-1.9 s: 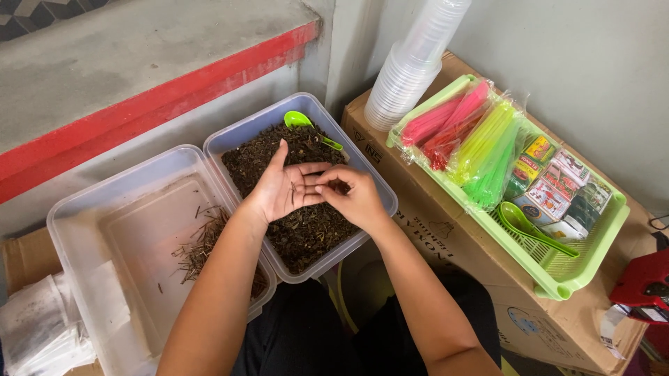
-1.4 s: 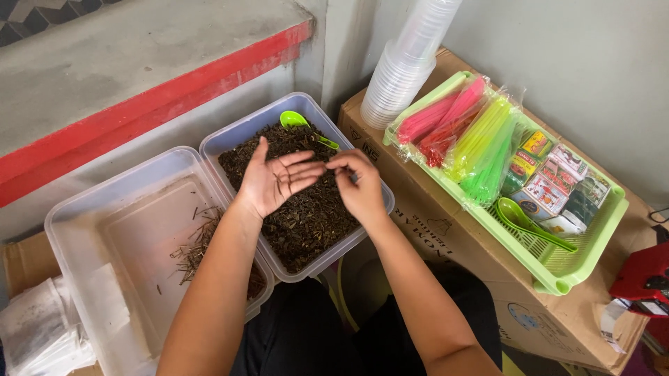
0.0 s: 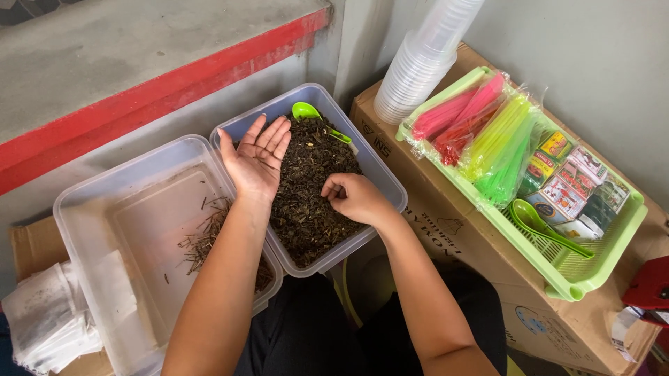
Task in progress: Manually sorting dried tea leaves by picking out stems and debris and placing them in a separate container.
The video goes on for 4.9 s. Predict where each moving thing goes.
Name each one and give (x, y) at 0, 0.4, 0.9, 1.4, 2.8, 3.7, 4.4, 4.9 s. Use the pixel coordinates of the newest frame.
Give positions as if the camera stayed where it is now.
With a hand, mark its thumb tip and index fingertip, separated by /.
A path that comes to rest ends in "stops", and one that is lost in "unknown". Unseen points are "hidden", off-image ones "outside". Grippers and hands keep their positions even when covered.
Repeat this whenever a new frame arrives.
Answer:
small bunch of tea stems: (258, 156) (284, 165) (297, 180) (301, 185) hidden hidden hidden hidden
left hand: (217, 131)/(266, 117) (248, 124)/(301, 124) (283, 136)/(329, 157) (296, 138)/(336, 162) (177, 127)/(214, 112) (208, 123)/(232, 99) (194, 136)/(222, 121) (189, 139)/(219, 116)
right hand: (333, 201)/(324, 197) (333, 182)/(326, 177) (318, 186)/(303, 181) (309, 192)/(317, 184) (300, 230)/(310, 172) (306, 225)/(309, 169) (315, 186)/(318, 177) (267, 182)/(263, 153)

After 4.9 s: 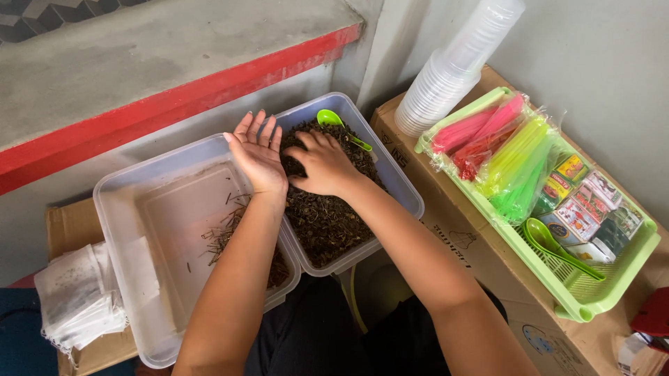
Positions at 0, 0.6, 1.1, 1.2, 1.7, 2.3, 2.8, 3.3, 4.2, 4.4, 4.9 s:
left hand: (224, 135)/(251, 116) (223, 135)/(248, 117) (221, 137)/(250, 119) (221, 137)/(249, 117) (229, 131)/(267, 116) (300, 133)/(305, 133) (299, 138)/(298, 132) (264, 133)/(304, 139) (215, 129)/(263, 110) (217, 130)/(267, 110) (213, 133)/(261, 111)
right hand: (290, 181)/(288, 153) (343, 181)/(332, 173) (333, 194)/(333, 202) (313, 175)/(311, 180) (303, 168)/(303, 170) (317, 140)/(307, 135) (315, 141)/(309, 139) (302, 150)/(290, 147) (304, 196)/(292, 192) (302, 170)/(296, 167) (306, 170)/(294, 158)

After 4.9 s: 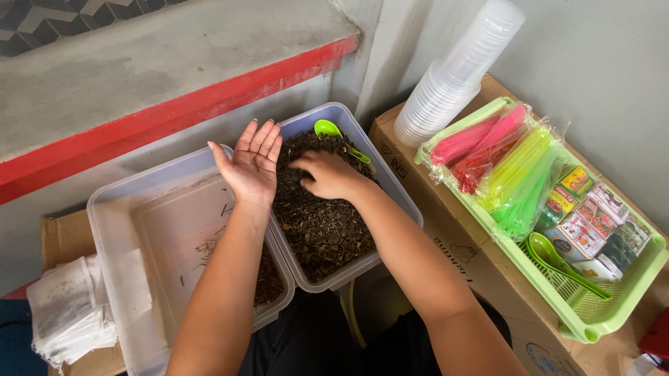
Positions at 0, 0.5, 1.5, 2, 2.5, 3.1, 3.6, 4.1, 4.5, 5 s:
left hand: (208, 145)/(257, 122) (201, 150)/(249, 123) (201, 152)/(248, 124) (202, 150)/(249, 123) (201, 149)/(248, 122) (206, 148)/(252, 122) (204, 146)/(252, 122) (204, 146)/(252, 122) (208, 143)/(257, 121) (226, 136)/(278, 124)
right hand: (302, 182)/(290, 170) (296, 172)/(291, 171) (314, 180)/(316, 185) (278, 203)/(276, 188) (340, 222)/(328, 211) (334, 245)/(301, 193) (338, 227)/(309, 201) (332, 187)/(307, 186) (327, 151)/(322, 154) (326, 163)/(312, 159)

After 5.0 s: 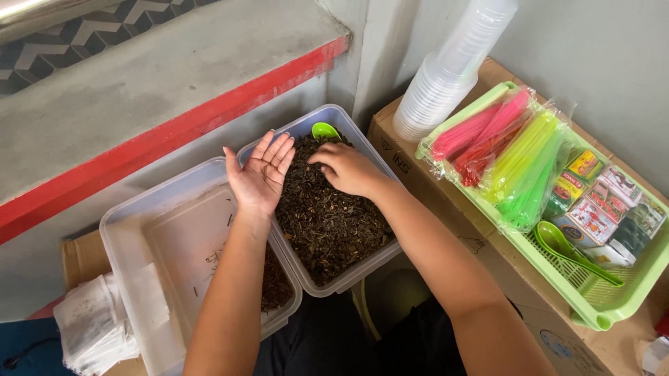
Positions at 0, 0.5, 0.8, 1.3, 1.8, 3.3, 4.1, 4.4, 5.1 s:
left hand: (223, 150)/(273, 132) (222, 150)/(272, 133) (222, 150)/(272, 132) (225, 149)/(275, 132) (226, 149)/(276, 132) (211, 155)/(259, 130) (213, 153)/(264, 129) stops
right hand: (323, 168)/(309, 165) (320, 164)/(312, 163) (320, 170)/(314, 171) (321, 166)/(319, 167) (320, 177)/(322, 177) (305, 200)/(304, 203) (322, 166)/(308, 172) (322, 163)/(309, 164) (310, 170)/(298, 164)

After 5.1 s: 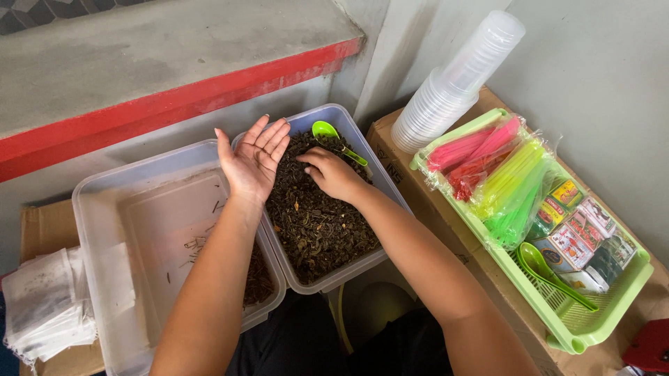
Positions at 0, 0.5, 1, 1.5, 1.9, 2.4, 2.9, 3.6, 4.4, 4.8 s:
small bunch of tea stems: (260, 151) (261, 152) (284, 166) (286, 170) (269, 157) (266, 155) hidden hidden hidden hidden
left hand: (214, 132)/(269, 117) (214, 132)/(268, 116) (260, 133)/(306, 141) (270, 136)/(310, 148) (243, 134)/(283, 127) (234, 132)/(276, 122) (272, 134)/(299, 132) (224, 175)/(263, 159) (222, 173)/(271, 154) (222, 173)/(270, 154)
right hand: (308, 166)/(296, 158) (306, 174)/(304, 173) (301, 165)/(295, 167) (328, 140)/(317, 135) (327, 159)/(314, 157) (297, 186)/(292, 184) (288, 164)/(288, 161) (332, 242)/(323, 193) (346, 196)/(349, 181) (358, 209)/(348, 206)

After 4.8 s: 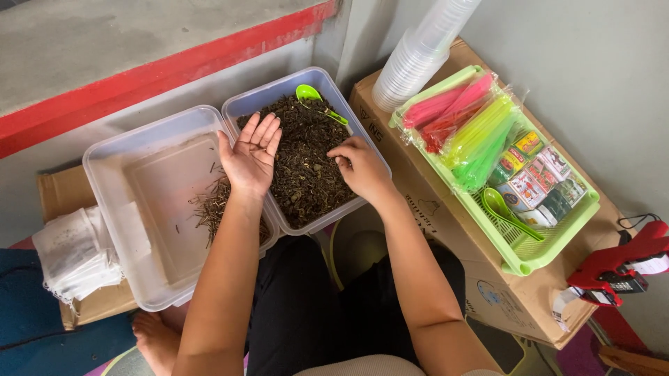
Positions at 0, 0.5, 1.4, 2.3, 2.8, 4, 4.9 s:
small bunch of tea stems: hidden hidden (260, 149) (263, 145) (247, 143) stops
left hand: (217, 133)/(258, 114) (218, 132)/(260, 115) (223, 130)/(265, 115) (237, 137)/(264, 117) (207, 132)/(245, 109) (213, 126)/(251, 107) (213, 125)/(250, 106)
right hand: (338, 160)/(329, 158) (331, 174)/(320, 169) (330, 181)/(327, 181) (323, 199)/(335, 157) (328, 198)/(320, 165) (335, 150)/(334, 141) (315, 178)/(325, 142)

